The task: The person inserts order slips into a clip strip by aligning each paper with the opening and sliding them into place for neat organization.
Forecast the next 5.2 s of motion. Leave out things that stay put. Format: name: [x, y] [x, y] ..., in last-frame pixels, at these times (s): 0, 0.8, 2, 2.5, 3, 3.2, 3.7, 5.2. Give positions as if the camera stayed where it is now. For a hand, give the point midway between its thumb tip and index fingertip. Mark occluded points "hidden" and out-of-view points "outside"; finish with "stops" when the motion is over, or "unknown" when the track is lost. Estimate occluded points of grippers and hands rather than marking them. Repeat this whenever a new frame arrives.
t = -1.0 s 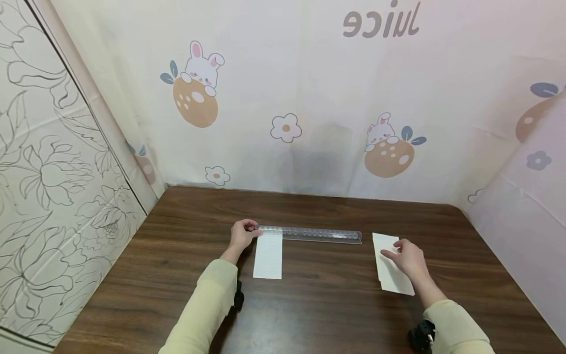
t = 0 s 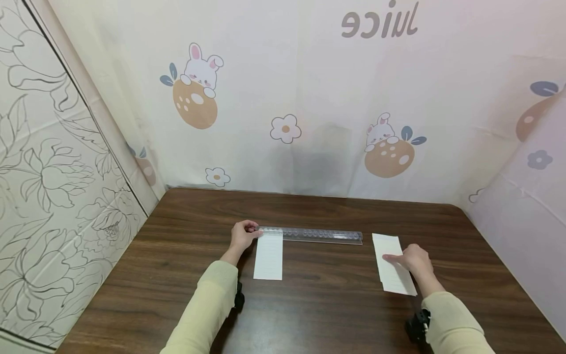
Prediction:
white lined order slip: [393, 264] [393, 263] [394, 259] [388, 261] [380, 260] [378, 260] [373, 259] [359, 257]
right hand: [406, 261] [410, 258] [414, 249] [407, 251] [399, 253] [396, 253] [390, 253] [377, 249]

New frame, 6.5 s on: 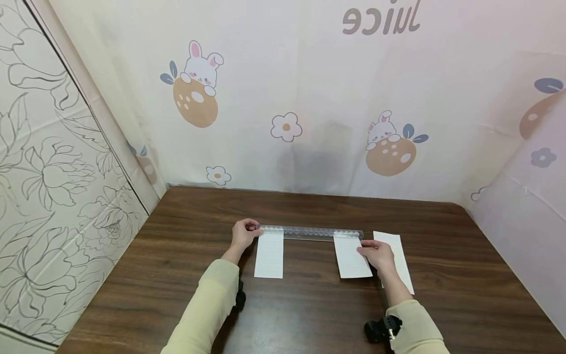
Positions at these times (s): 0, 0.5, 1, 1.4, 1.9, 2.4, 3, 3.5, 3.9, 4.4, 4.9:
white lined order slip: [352, 255] [348, 254] [345, 254] [342, 253] [338, 253] [335, 253] [331, 251] [327, 251] [323, 251] [320, 251] [316, 250]
right hand: [370, 248] [367, 248] [364, 248] [360, 247] [357, 247] [354, 246] [349, 243] [344, 243] [342, 243] [338, 243] [334, 243]

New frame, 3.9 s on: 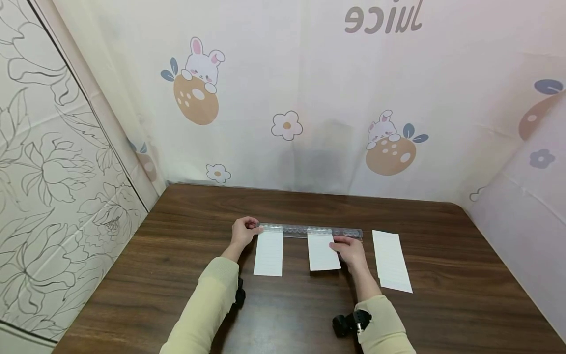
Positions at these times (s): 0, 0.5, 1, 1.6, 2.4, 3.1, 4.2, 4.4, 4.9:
white lined order slip: [323, 250] [320, 250] [316, 249] [312, 248] [305, 249] [301, 249] [299, 248] stops
right hand: [341, 242] [338, 242] [334, 241] [330, 241] [324, 240] [320, 241] stops

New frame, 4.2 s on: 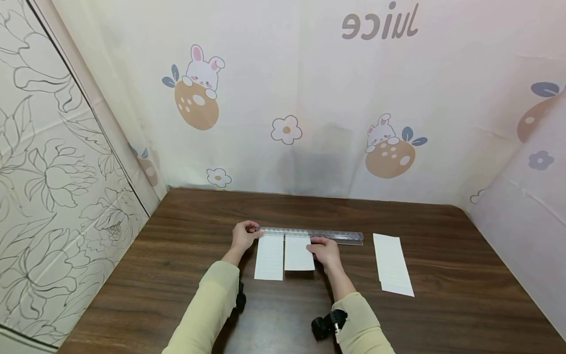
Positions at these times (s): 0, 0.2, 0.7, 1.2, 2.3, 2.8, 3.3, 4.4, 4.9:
right hand: [317, 244] [316, 244] [316, 244] [323, 245] [364, 247] [383, 251] [399, 256] [407, 264] [411, 261]

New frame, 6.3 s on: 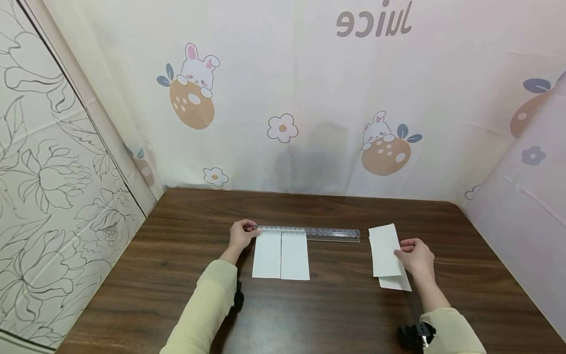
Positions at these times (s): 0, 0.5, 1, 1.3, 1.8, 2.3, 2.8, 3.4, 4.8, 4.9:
white lined order slip: [386, 251] [380, 252] [376, 252] [376, 254] [375, 255] [369, 256] [365, 257] [359, 255] [350, 252] [350, 252]
right hand: [411, 250] [406, 249] [400, 252] [399, 254] [399, 256] [392, 258] [386, 259] [380, 257] [371, 251] [371, 251]

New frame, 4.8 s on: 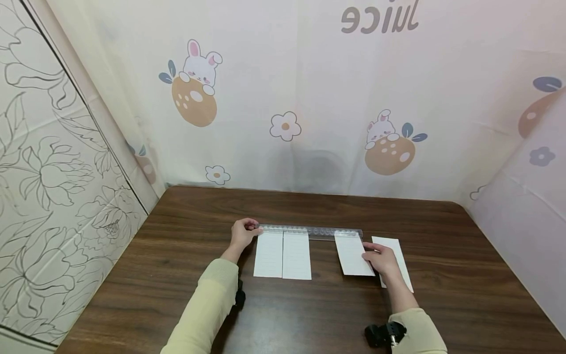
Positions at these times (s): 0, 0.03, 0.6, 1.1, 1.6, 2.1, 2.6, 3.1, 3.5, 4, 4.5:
white lined order slip: [353, 253] [353, 253] [350, 253] [346, 253] [343, 252] [340, 252] [338, 252] [335, 251] [333, 251] [330, 252] [328, 251]
right hand: [374, 251] [374, 251] [371, 252] [367, 251] [364, 251] [361, 251] [358, 250] [354, 250] [353, 249] [349, 249] [347, 249]

